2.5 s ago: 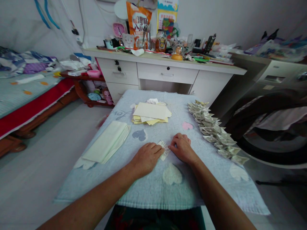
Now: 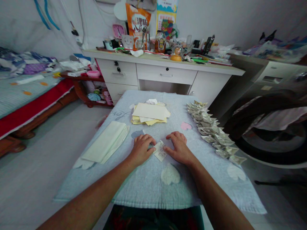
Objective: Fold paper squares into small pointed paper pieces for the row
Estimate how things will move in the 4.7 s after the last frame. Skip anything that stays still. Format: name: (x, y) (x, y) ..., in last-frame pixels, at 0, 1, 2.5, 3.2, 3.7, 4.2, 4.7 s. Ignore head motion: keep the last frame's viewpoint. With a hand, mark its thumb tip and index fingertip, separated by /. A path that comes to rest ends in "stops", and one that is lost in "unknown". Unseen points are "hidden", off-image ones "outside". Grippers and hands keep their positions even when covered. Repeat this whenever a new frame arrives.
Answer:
small folded pale paper: (160, 151) (160, 141) (159, 146) (158, 146) (158, 146) stops
left hand: (154, 148)/(155, 145) (158, 146)/(156, 144) (156, 149)/(153, 152) (154, 147)/(150, 150) (154, 148)/(150, 150) (155, 148)/(161, 148) (157, 148)/(161, 147)
right hand: (165, 148)/(166, 139) (160, 146)/(162, 146) (163, 148)/(165, 148) (164, 146)/(166, 148) (164, 146)/(166, 148) (164, 146)/(167, 148) (166, 143)/(166, 144)

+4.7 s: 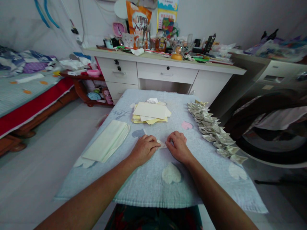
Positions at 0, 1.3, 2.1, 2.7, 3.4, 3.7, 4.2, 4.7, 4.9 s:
left hand: (158, 148)/(162, 146) (152, 147)/(160, 144) (154, 148)/(160, 144) (151, 147)/(160, 145) (145, 143)/(153, 136) (156, 153)/(161, 144) (156, 148)/(160, 142) (159, 148)/(161, 139) (160, 149)/(162, 139)
right hand: (167, 142)/(167, 143) (158, 145)/(163, 144) (161, 146)/(165, 145) (165, 144)/(166, 141) (161, 147)/(162, 144) (164, 151)/(162, 144) (163, 148)/(162, 141) (161, 146)/(165, 142) (161, 147)/(165, 141)

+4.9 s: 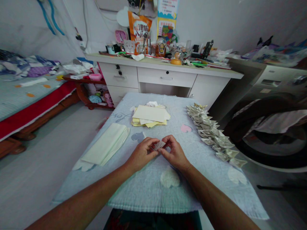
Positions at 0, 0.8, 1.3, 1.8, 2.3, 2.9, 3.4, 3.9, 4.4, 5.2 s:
left hand: (158, 152)/(161, 142) (163, 149)/(165, 141) (160, 144)/(162, 136) (161, 147)/(164, 139) (161, 147)/(162, 138) (161, 144)/(158, 136) (163, 145)/(161, 145) (165, 149)/(162, 148) (164, 149)/(162, 149) (159, 144)/(160, 145)
right hand: (159, 150)/(163, 144) (163, 145)/(164, 143) (165, 144)/(165, 141) (166, 145)/(166, 142) (167, 145)/(165, 143) (166, 147)/(163, 138) (162, 143)/(165, 145) (164, 142)/(164, 145) (164, 141)/(165, 145) (166, 152)/(162, 147)

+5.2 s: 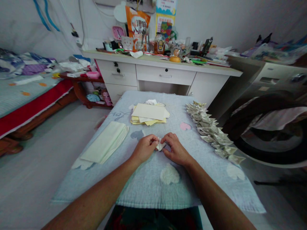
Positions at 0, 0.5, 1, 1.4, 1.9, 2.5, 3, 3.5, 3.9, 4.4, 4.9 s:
left hand: (159, 142)/(159, 143) (154, 150)/(161, 146) (156, 150)/(158, 151) (157, 150)/(160, 149) (156, 152)/(160, 148) (158, 149)/(160, 149) (156, 148)/(159, 149) (155, 147)/(155, 148) (156, 146)/(154, 148) (153, 147)/(153, 148) (154, 144)/(153, 147)
right hand: (165, 150)/(161, 145) (164, 150)/(162, 147) (162, 151)/(160, 149) (161, 150)/(160, 148) (161, 149)/(159, 147) (163, 150)/(160, 146) (160, 148)/(159, 150) (163, 147)/(162, 147) (163, 145)/(163, 146) (164, 146)/(164, 146) (164, 144)/(164, 146)

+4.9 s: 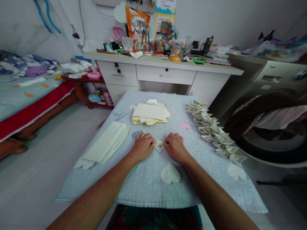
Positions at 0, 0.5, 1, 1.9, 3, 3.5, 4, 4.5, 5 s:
right hand: (164, 143)/(165, 146) (162, 143)/(165, 145) (162, 142)/(165, 145) (166, 145)/(165, 146) (164, 142)/(165, 146) (159, 142)/(164, 144) (159, 143)/(164, 144) (163, 144)/(166, 140) (163, 145)/(163, 139)

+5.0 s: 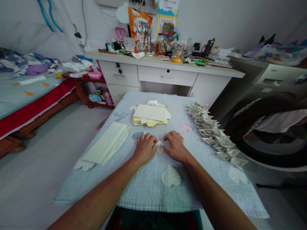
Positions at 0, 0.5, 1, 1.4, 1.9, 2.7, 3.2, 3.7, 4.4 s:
small folded pale paper: (160, 147) (161, 144) (163, 143) (162, 143) (163, 145) (161, 140) (161, 144) (161, 146) (160, 143)
left hand: (157, 146)/(156, 143) (160, 144)/(161, 143) (161, 147)/(159, 145) (159, 143)/(156, 148) (161, 145)/(160, 142) (159, 143)/(158, 140) (157, 146)/(158, 147) (157, 150)/(159, 150) (157, 145)/(156, 147)
right hand: (164, 147)/(164, 141) (161, 144)/(162, 144) (163, 140)/(165, 143) (162, 140)/(162, 143) (160, 143)/(161, 147) (160, 143)/(162, 143) (167, 146)/(162, 145) (166, 147)/(162, 147) (164, 143)/(164, 145)

